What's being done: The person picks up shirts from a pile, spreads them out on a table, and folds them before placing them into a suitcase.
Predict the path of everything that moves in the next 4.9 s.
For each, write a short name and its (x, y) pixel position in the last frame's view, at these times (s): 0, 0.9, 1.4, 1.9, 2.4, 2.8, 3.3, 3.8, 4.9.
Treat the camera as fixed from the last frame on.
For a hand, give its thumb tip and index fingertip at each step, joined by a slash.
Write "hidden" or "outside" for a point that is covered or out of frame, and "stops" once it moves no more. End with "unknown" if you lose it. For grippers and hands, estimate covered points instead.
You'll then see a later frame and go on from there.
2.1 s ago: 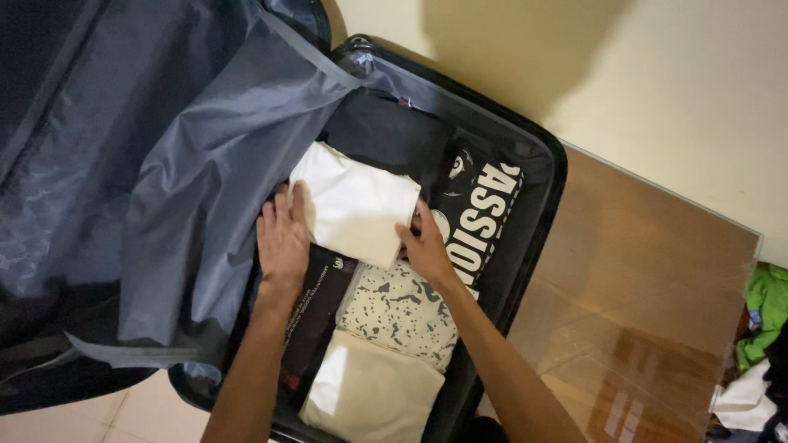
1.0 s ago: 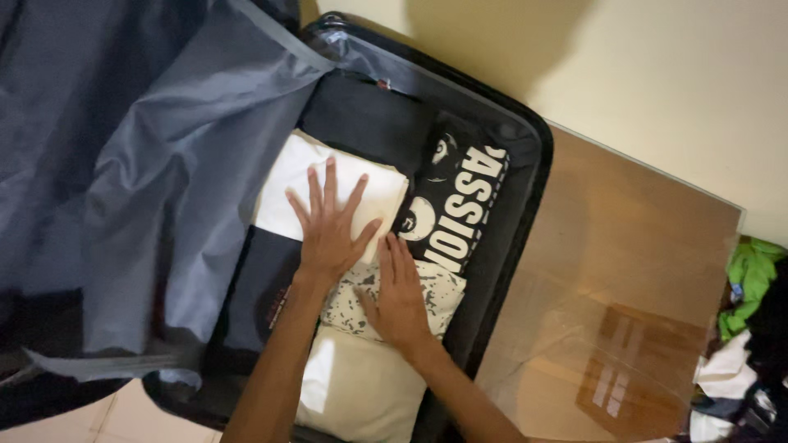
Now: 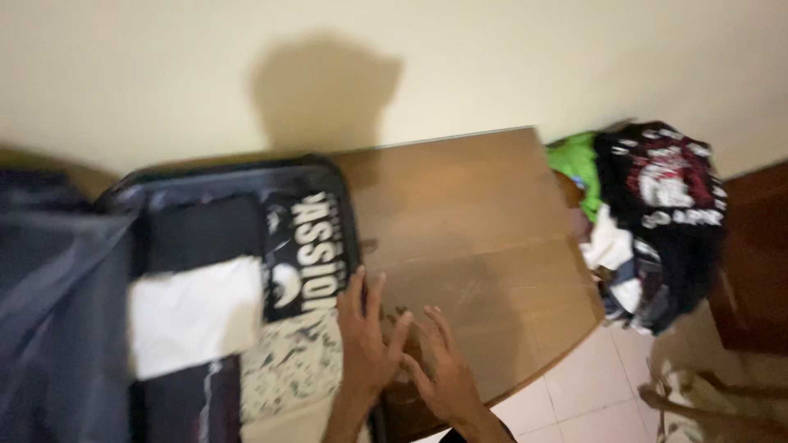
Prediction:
black T-shirt with cat print: (667, 197) (667, 197) (667, 197) (708, 204) (595, 247) (558, 248) (508, 268) (511, 267) (500, 307)
left hand: (406, 316)/(379, 277) (643, 333)/(621, 308) (653, 324)/(639, 308) (635, 303)/(621, 298) (585, 241)/(605, 244) (517, 274)/(536, 274) (471, 307)/(443, 298) (550, 317)/(532, 261) (496, 300)/(491, 301)
right hand: (406, 357)/(419, 317) (667, 307)/(672, 300) (689, 276)/(707, 267) (722, 285)/(739, 274) (620, 307)/(626, 289) (568, 340)/(566, 332) (556, 296)/(534, 298) (544, 272)/(544, 281) (512, 343)/(538, 316)

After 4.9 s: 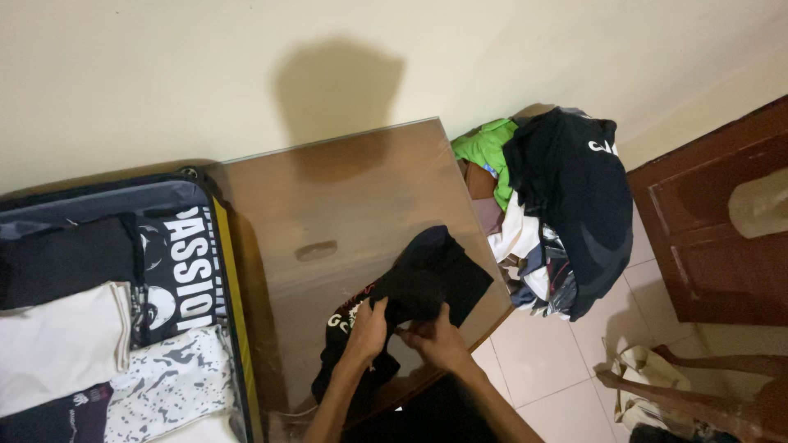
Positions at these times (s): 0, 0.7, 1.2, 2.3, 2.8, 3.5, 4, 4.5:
black T-shirt with cat print: (406, 302) (372, 264) (378, 258) (369, 240) (355, 201) (368, 205) (370, 214) (376, 233)
left hand: (382, 292)/(386, 296) (257, 273)/(288, 242) (303, 294)/(282, 301) (282, 198)/(271, 198) (290, 185)/(246, 160) (390, 280)/(378, 293) (388, 305)/(374, 308) (303, 350)/(317, 337)
right hand: (404, 335)/(435, 307) (494, 265)/(500, 243) (500, 250)/(508, 241) (449, 161)/(452, 156) (424, 136)/(436, 111) (414, 247)/(415, 258) (421, 263)/(424, 270) (476, 264)/(475, 268)

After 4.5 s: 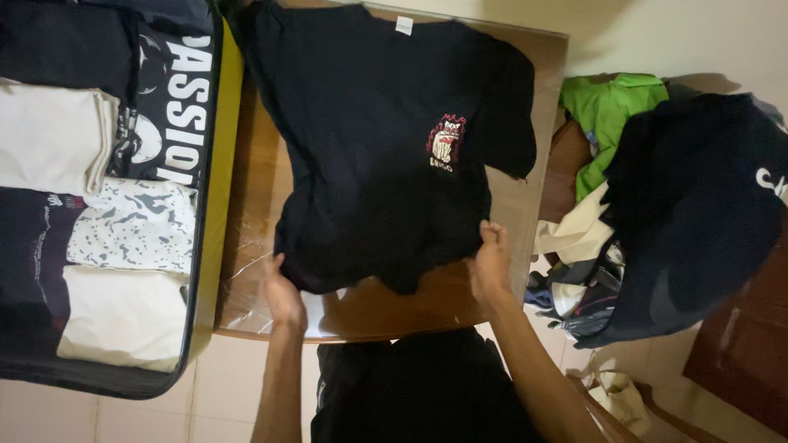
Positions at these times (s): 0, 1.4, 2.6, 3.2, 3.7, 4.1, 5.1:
black T-shirt with cat print: (384, 154) (387, 196) (372, 205) (393, 166) (399, 158) (408, 173) (416, 164)
left hand: (270, 255)/(290, 246) (248, 318)/(244, 317) (304, 282)/(280, 263) (412, 181)/(399, 145) (427, 171)/(416, 139) (439, 148)/(424, 110) (442, 141)/(422, 100)
right hand: (484, 225)/(482, 229) (505, 293)/(510, 298) (493, 237)/(513, 228) (528, 136)/(538, 148) (603, 97)/(616, 100) (564, 84)/(574, 79) (625, 61)/(627, 58)

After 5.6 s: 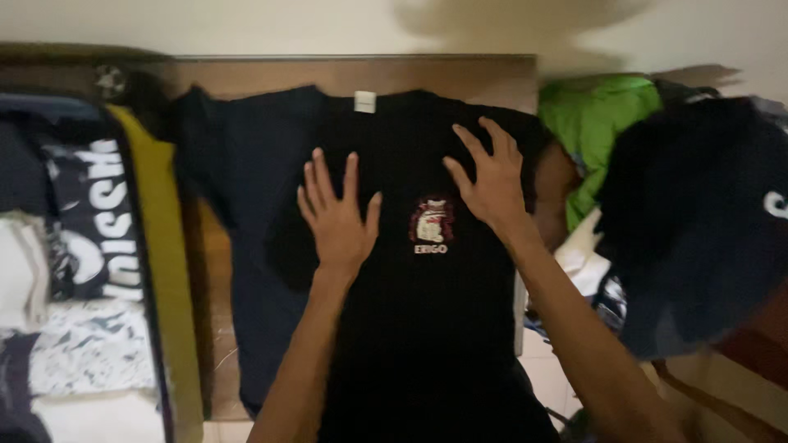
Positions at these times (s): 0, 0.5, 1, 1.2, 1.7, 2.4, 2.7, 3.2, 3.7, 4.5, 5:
black T-shirt with cat print: (376, 252) (364, 231) (364, 229) (368, 232) (364, 243) (369, 249) (366, 247) (366, 241) (364, 245) (369, 233) (391, 232)
left hand: (374, 195)/(348, 156) (376, 157)/(335, 103) (248, 149)/(201, 120) (232, 164)/(190, 138) (243, 190)/(202, 167) (234, 188)/(186, 176) (223, 194)/(179, 181) (257, 222)/(232, 223) (247, 234)/(240, 237) (260, 193)/(256, 210) (259, 179)/(250, 184)
right hand: (451, 160)/(461, 127) (405, 160)/(442, 94) (393, 146)/(425, 93) (356, 163)/(371, 106) (380, 176)/(411, 117) (334, 185)/(341, 121) (329, 185)/(338, 119) (304, 153)/(307, 93) (336, 186)/(357, 132) (402, 229)/(432, 183) (539, 201)/(568, 191)

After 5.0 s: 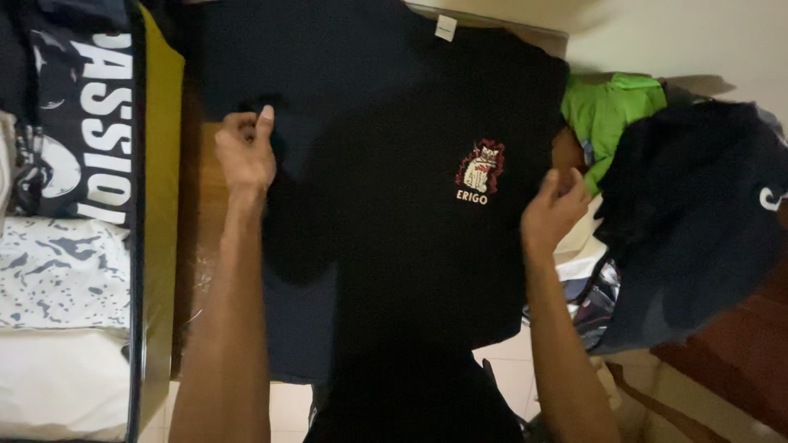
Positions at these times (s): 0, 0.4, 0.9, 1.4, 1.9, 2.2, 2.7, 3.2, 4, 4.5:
black T-shirt with cat print: (400, 185) (397, 180) (399, 180) (406, 182) (405, 185) (402, 189) (394, 180) (396, 191) (398, 209) (399, 200)
left hand: (270, 106)/(256, 113) (266, 117)/(264, 127) (253, 99)/(243, 120) (235, 93)/(246, 106) (252, 129)/(254, 169) (262, 151)/(264, 158) (249, 129)/(239, 129) (269, 165)/(268, 178) (275, 202)/(270, 212) (278, 206)/(281, 210)
right hand: (549, 172)/(576, 166) (550, 172)/(541, 178) (566, 158)/(568, 170) (585, 176)/(585, 185) (572, 182)/(582, 187) (481, 175)/(494, 152) (410, 149)/(428, 106) (395, 199)/(419, 151) (385, 292)/(410, 235) (385, 209)/(401, 174)

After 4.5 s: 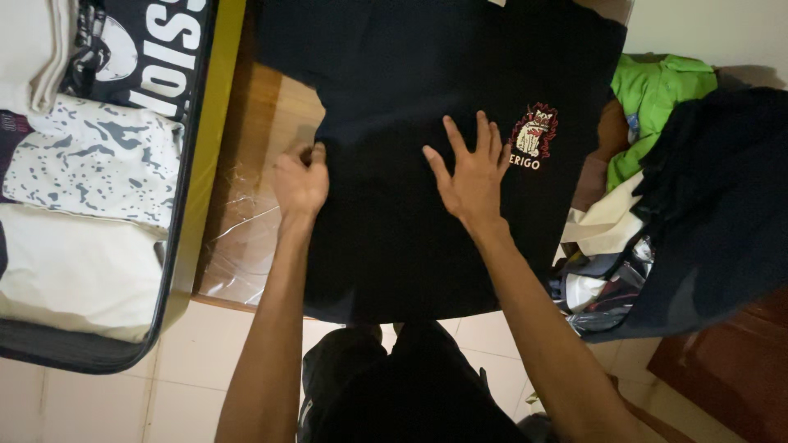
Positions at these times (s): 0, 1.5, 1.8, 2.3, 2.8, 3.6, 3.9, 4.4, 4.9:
black T-shirt with cat print: (441, 148) (433, 135) (435, 134) (425, 135) (433, 142) (445, 169) (438, 182) (432, 204) (439, 210)
left hand: (317, 138)/(317, 145) (308, 78)/(305, 76) (311, 79)/(307, 75) (304, 64)/(291, 79) (306, 107)/(304, 129) (322, 211)/(308, 208) (292, 219)/(293, 219) (306, 245)/(297, 249) (305, 277)/(291, 270)
right hand: (427, 154)/(446, 122) (401, 25)/outside (405, 26)/outside (407, 111)/(434, 66) (407, 174)/(437, 131) (378, 310)/(393, 273) (375, 342)/(388, 301) (372, 373)/(381, 349) (386, 376)/(393, 363)

